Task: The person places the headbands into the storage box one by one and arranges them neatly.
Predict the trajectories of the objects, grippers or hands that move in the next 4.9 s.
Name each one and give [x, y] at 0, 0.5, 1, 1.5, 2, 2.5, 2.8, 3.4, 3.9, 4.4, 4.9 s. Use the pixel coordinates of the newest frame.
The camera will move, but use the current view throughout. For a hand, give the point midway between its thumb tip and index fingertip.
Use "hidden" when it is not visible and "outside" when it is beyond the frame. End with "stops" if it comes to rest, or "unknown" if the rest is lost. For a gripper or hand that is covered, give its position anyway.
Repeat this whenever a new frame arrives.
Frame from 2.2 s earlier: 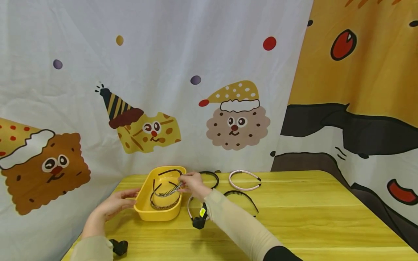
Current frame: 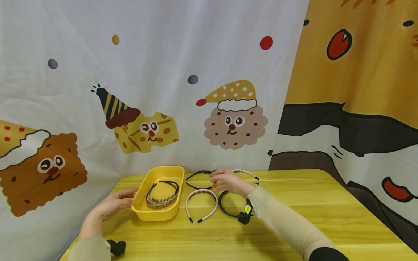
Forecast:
black toothed headband: [235, 204] [235, 204] [235, 204] [235, 204] [239, 202] [239, 203] [240, 205] [239, 211] [234, 208] [225, 189] [221, 187]
right hand: [211, 178] [221, 187] [221, 191] [221, 195] [222, 197] [223, 199] [224, 199] [230, 197] [232, 190] [232, 176] [229, 175]

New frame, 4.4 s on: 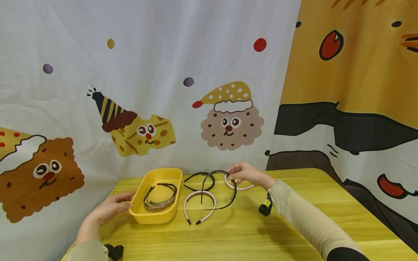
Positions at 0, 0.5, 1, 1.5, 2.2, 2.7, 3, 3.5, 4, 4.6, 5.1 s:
black toothed headband: [219, 189] [215, 187] [206, 188] [194, 183] [177, 181] [170, 180] [166, 180] [161, 182] [162, 183] [164, 185] [165, 188]
right hand: [229, 177] [226, 176] [220, 177] [209, 174] [195, 174] [188, 174] [183, 176] [178, 178] [175, 181] [173, 183] [171, 186]

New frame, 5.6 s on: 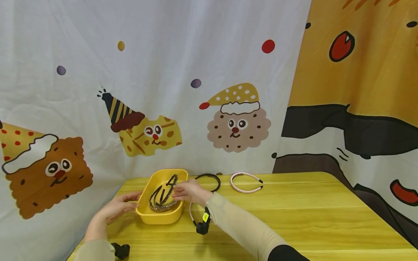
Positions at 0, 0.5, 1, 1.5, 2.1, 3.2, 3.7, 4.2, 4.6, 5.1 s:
pink toothed headband: [197, 210] [197, 210] [197, 210] [197, 210] [197, 210] [197, 210] [206, 208] [207, 207] [208, 207] [212, 206]
right hand: [174, 188] [180, 187] [194, 181] [216, 181] [221, 188] [214, 193] [213, 195] [213, 197] [215, 198] [220, 197]

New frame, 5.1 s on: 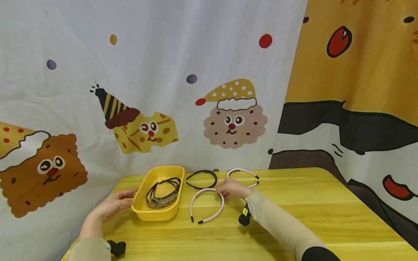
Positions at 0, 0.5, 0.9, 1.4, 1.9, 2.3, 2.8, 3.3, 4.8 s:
pink toothed headband: [207, 205] [206, 209] [206, 209] [206, 209] [210, 206] [212, 208] [215, 206] [214, 196] [214, 194]
right hand: [216, 194] [218, 196] [215, 198] [215, 198] [219, 195] [222, 196] [225, 194] [228, 187] [230, 188]

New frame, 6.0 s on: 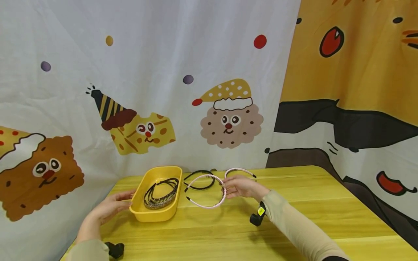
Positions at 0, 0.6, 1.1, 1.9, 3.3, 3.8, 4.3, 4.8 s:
pink toothed headband: [206, 191] [200, 189] [196, 186] [190, 184] [180, 186] [176, 182] [172, 181] [169, 182]
right hand: [222, 186] [217, 185] [214, 183] [206, 182] [198, 187] [194, 185] [189, 186] [185, 187]

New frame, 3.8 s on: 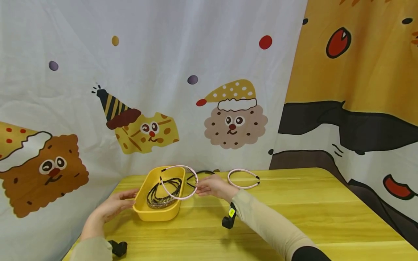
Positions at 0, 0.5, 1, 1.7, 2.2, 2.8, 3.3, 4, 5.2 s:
pink toothed headband: [179, 182] [175, 181] [173, 182] [171, 183] [170, 183] [167, 183] [166, 183] [161, 192] [161, 192]
right hand: [197, 186] [192, 186] [188, 187] [185, 189] [182, 189] [178, 189] [177, 189] [188, 187] [226, 176]

